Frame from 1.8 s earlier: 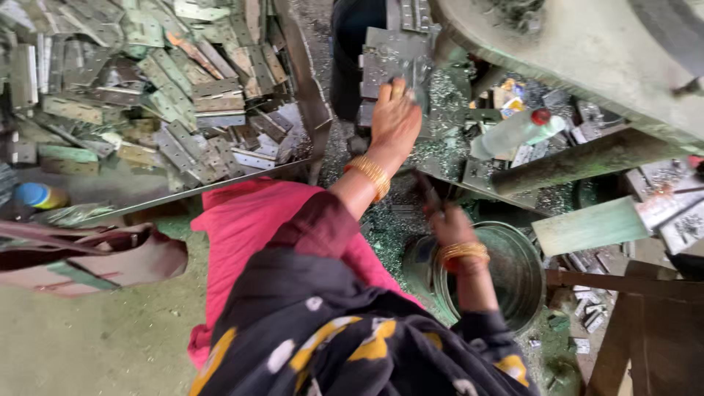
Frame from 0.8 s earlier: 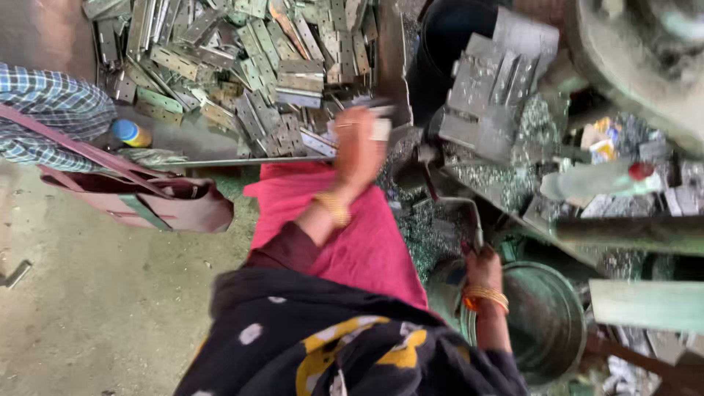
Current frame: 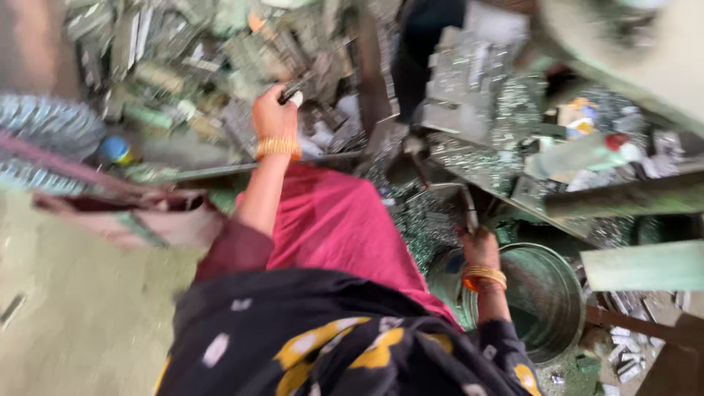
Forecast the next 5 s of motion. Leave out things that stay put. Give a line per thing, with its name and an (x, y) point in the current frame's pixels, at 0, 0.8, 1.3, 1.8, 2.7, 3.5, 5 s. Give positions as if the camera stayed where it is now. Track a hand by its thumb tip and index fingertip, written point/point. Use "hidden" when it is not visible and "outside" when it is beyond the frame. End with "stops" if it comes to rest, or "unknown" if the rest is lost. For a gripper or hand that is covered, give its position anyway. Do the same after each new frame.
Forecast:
steel hinge: (487, 73) (487, 73) (494, 47) (484, 26) hidden hidden hidden
steel hinge: (292, 93) (480, 105) (477, 101) (473, 75) (497, 26) (497, 26) hidden
steel hinge: hidden hidden hidden hidden (502, 111) (479, 109) (489, 62)
left hand: (295, 97)/(289, 90) (477, 128)/(466, 127) (474, 120)/(475, 101) (465, 112)/(468, 94) (501, 125)/(507, 114) (477, 134)/(473, 135) (285, 100)/(285, 101)
right hand: (462, 228)/(473, 232) (461, 220)/(472, 224) (463, 227)/(473, 231) (456, 226)/(465, 227) (470, 220)/(474, 210) (468, 227)/(476, 233) (465, 234)/(473, 239)

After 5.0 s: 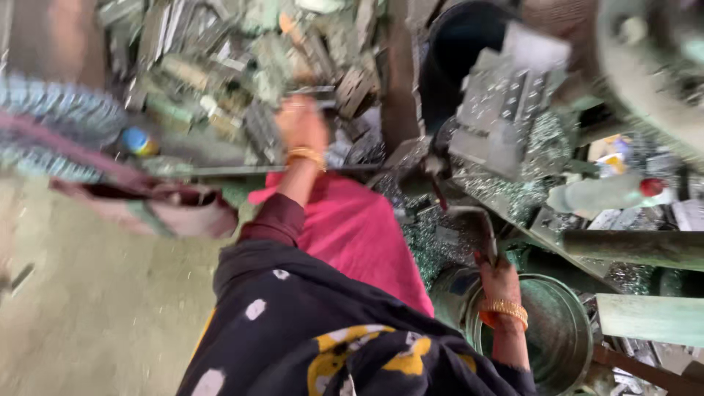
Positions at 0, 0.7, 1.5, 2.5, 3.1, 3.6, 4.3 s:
bent metal lever handle: (487, 229) (469, 224) (479, 235) (470, 246) (489, 236) stops
steel hinge: (524, 97) (524, 97) (524, 97) (534, 58) hidden hidden hidden
steel hinge: (311, 97) (428, 100) (493, 137) (504, 100) hidden hidden hidden
steel hinge: hidden hidden hidden hidden (530, 141) (497, 135) (511, 108)
left hand: (309, 105)/(308, 107) (414, 137)/(422, 129) (493, 160)/(490, 162) (507, 128)/(499, 120) (533, 158)/(530, 141) (496, 166)/(492, 162) (496, 146)/(484, 150)
right hand: (473, 256)/(480, 263) (461, 248)/(471, 259) (476, 252)/(483, 259) (476, 260)/(480, 258) (480, 244)/(487, 246) (480, 244)/(487, 251) (471, 253)/(474, 256)

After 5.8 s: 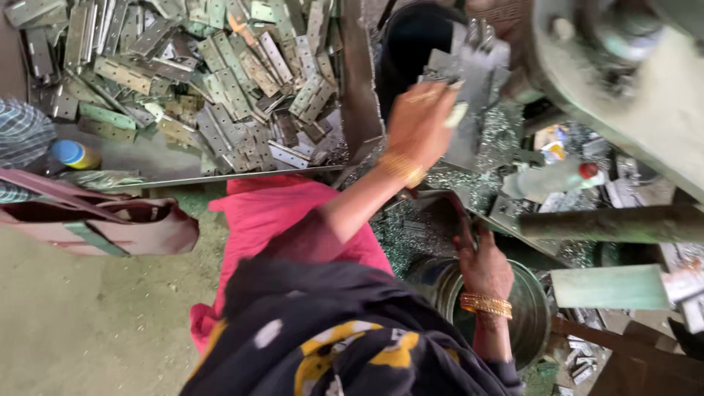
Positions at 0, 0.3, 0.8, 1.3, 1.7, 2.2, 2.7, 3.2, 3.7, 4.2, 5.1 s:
bent metal lever handle: (462, 218) (462, 212) (464, 211) (465, 225) (450, 233) (455, 225) (452, 227) (458, 224) (462, 224) (455, 223) (444, 231)
steel hinge: (311, 98) (311, 85) (293, 101) (457, 136) (462, 123) (460, 108) (465, 88) hidden hidden hidden hidden
steel hinge: hidden hidden hidden hidden hidden hidden hidden (467, 159) (464, 141) (464, 124) (464, 101)
left hand: (447, 114)/(451, 89) (305, 96)/(300, 81) (301, 99)/(289, 89) (461, 164)/(463, 150) (471, 157)/(460, 143) (461, 142)/(453, 139) (467, 124)/(460, 113) (447, 173)/(458, 166) (456, 168)/(445, 160) (461, 153)/(453, 154) (459, 133)/(451, 127)
right hand: (460, 240)/(481, 224) (462, 235)/(480, 222) (460, 227)/(480, 219) (457, 227)/(476, 211) (447, 245)/(454, 245) (446, 241)/(450, 243) (445, 244)/(450, 244) (456, 238)/(462, 236) (455, 238)/(467, 237) (446, 241)/(452, 241) (446, 243)/(452, 243)

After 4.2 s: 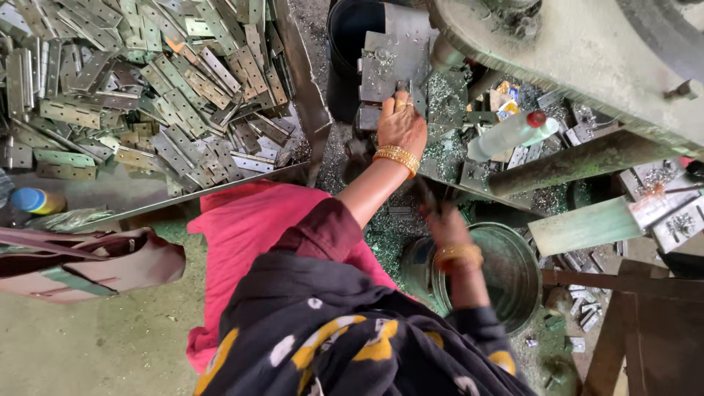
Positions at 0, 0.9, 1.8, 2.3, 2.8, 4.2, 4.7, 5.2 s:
steel hinge: (408, 97) (404, 75) (419, 54) (419, 54) (419, 54) (419, 54) (420, 30) (430, 33)
steel hinge: hidden hidden hidden (258, 63) (226, 143) (419, 88) (417, 76) (422, 81)
left hand: (413, 125)/(406, 128) (407, 107)/(399, 102) (290, 143)/(277, 126) (283, 84)/(280, 80) (228, 148)/(219, 139) (423, 122)/(413, 117) (415, 107)/(406, 99) (417, 112)/(412, 99)
right hand: (421, 215)/(428, 213) (422, 217)/(429, 216) (425, 225)/(427, 225) (423, 221)/(429, 231) (421, 222)/(432, 226) (435, 214)/(442, 216) (427, 217)/(439, 212) (428, 220)/(440, 223)

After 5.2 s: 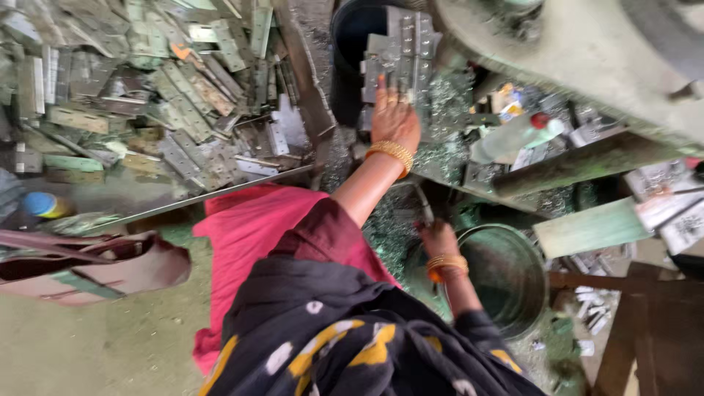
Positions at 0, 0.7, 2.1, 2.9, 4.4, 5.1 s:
bent metal lever handle: (425, 205) (416, 206) (427, 190) (416, 200) (422, 199) (432, 199)
steel hinge: (416, 33) (404, 21) hidden hidden hidden hidden
steel hinge: (409, 80) (400, 64) (402, 17) (402, 17) hidden hidden
steel hinge: hidden hidden (407, 109) (403, 95) (413, 69) (413, 69)
left hand: (406, 111)/(401, 99) (406, 96)/(404, 81) (408, 129)/(403, 130) (409, 129)/(399, 130) (301, 150)/(290, 130) (262, 150)/(255, 142)
right hand: (422, 219)/(434, 223) (417, 219)/(428, 220) (422, 200)/(434, 181) (419, 220)/(425, 221) (423, 221)/(430, 219) (424, 221)/(433, 226)

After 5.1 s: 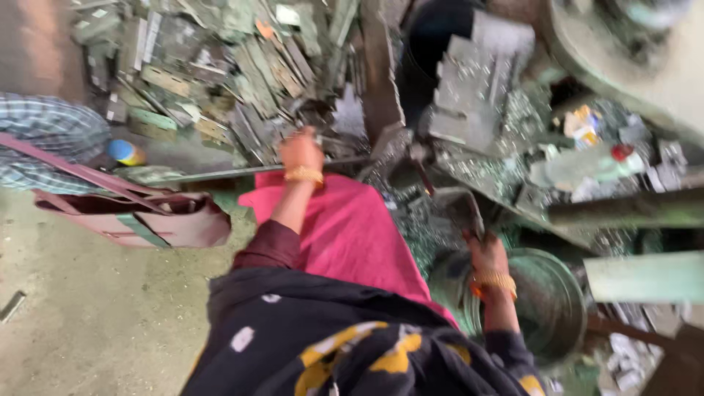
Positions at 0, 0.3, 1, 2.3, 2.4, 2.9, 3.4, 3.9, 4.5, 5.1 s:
bent metal lever handle: (474, 212) (465, 214) (478, 211) (471, 214) (476, 209) (461, 219) (482, 213) (482, 213) (469, 212) (460, 217)
steel hinge: (495, 81) (495, 81) (495, 81) (504, 35) (506, 33) (498, 15) hidden hidden hidden hidden
steel hinge: (310, 134) (416, 103) (472, 121) (481, 82) (484, 78) (481, 65) hidden hidden hidden hidden
steel hinge: hidden hidden hidden hidden hidden hidden (474, 152) (471, 135) (470, 117) (472, 99)
left hand: (313, 135)/(308, 126) (410, 135)/(411, 128) (466, 151)/(459, 147) (472, 122)/(464, 115) (478, 110)/(477, 90) (473, 113)/(468, 99) (454, 165)/(466, 154) (467, 162)/(455, 156) (471, 141)/(463, 136) (476, 129)/(471, 114)
right hand: (462, 233)/(470, 239) (453, 229)/(463, 233) (477, 224)/(489, 216) (465, 234)/(470, 232) (466, 234)/(470, 233) (462, 233)/(470, 236) (498, 214)/(517, 207) (478, 224)/(502, 208) (464, 230)/(468, 231) (465, 230)/(471, 233)

